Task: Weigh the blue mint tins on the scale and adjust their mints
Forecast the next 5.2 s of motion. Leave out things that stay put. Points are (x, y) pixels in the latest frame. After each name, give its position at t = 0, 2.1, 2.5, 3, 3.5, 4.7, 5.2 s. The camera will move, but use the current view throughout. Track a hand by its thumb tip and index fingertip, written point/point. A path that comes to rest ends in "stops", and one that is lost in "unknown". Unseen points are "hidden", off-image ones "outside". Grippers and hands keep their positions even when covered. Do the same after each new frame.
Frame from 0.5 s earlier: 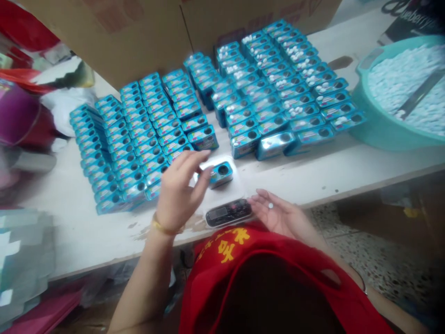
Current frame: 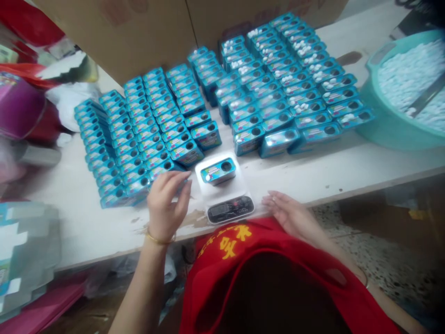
blue mint tin: (218, 172) (218, 172) (218, 172) (218, 172) (218, 172) (164, 48) (168, 47)
small white mints: hidden (379, 97) (223, 166) (222, 164) (262, 169) hidden hidden
left hand: (191, 185)/(194, 176) (187, 198)/(190, 191) (191, 209)/(195, 202) (193, 206)/(195, 200) (192, 205)/(194, 198) (167, 52)/(163, 42) (194, 45)/(190, 45)
right hand: (271, 197)/(272, 194) (373, 84)/(365, 92) (223, 166)/(222, 170) (221, 164)/(221, 166) (260, 164)/(256, 161) unknown

